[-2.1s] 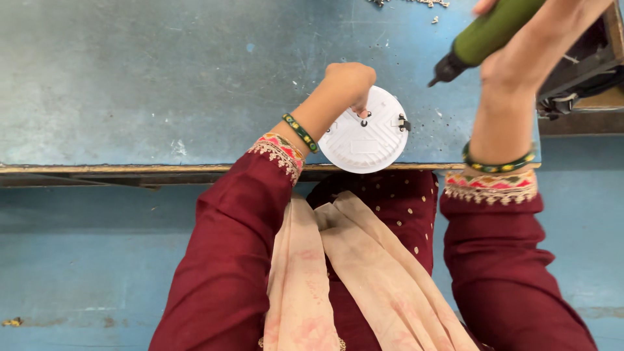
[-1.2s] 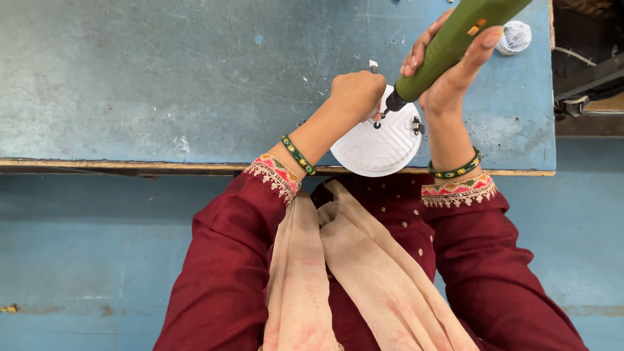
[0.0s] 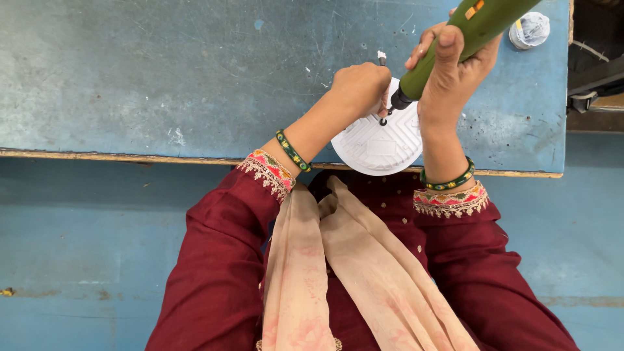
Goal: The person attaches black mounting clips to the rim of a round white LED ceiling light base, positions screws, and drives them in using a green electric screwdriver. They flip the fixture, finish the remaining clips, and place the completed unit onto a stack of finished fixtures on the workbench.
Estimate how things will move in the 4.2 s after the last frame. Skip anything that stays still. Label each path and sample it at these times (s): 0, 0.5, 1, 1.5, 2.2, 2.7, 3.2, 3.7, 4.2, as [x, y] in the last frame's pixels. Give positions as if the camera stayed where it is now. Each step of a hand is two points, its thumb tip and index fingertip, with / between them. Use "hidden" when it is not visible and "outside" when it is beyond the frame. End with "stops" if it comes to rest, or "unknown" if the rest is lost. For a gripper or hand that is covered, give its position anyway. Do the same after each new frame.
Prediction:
green electric screwdriver: [456, 41] [465, 39] [478, 41] [501, 56] [473, 77] [471, 80] [476, 87] [474, 83] [467, 80]
left hand: [376, 112]/[376, 106] [376, 117]/[377, 110] [380, 113]/[378, 101] [386, 144]/[388, 98] [390, 146]/[389, 104] [391, 146]/[390, 104] [392, 147]/[391, 106] [393, 149]/[388, 103] [394, 151]/[386, 98]
right hand: [451, 34]/[457, 19] [462, 61]/[437, 44] [479, 62]/[455, 29] [548, 48]/[533, 12] [546, 84]/[478, 61] [554, 77]/[488, 64] [563, 93]/[498, 75] [562, 88]/[497, 77] [547, 70]/[483, 49]

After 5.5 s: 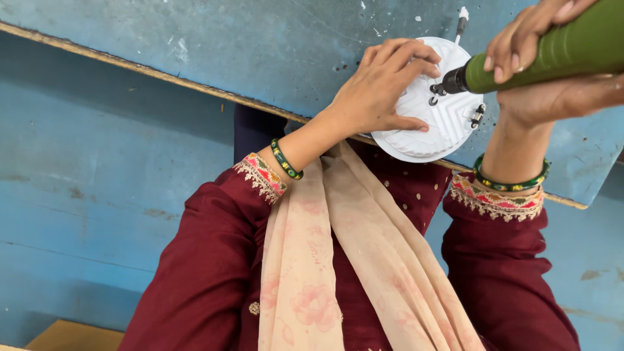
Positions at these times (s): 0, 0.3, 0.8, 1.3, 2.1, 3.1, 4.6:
green electric screwdriver: [550, 55] [558, 58] [552, 59] [553, 60] [572, 56] hidden hidden
left hand: [422, 130]/[432, 75] [424, 133]/[431, 81] [424, 132]/[430, 81] [427, 131]/[433, 79] [426, 121]/[433, 68] [410, 87]/[406, 41] [397, 149]/[423, 122]
right hand: outside/[549, 31] outside/[537, 47] outside/[545, 39] outside/[563, 31] outside/[598, 17] outside [499, 120]/[503, 123]

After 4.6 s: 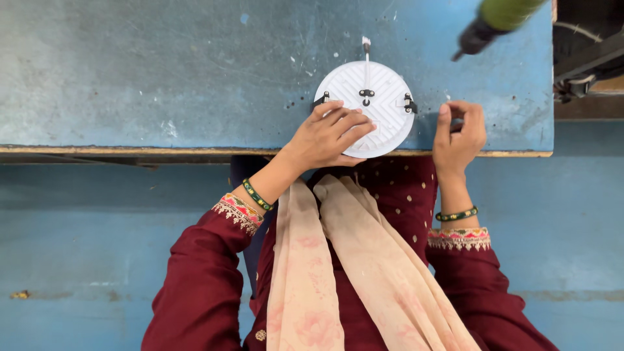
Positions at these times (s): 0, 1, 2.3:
round white LED light fixture: [365, 109] outside outside
left hand: [366, 155]/[374, 124] outside [323, 106]/[316, 81]
right hand: [443, 105]/[449, 107] [440, 104]/[444, 109] [464, 110]/[465, 107]

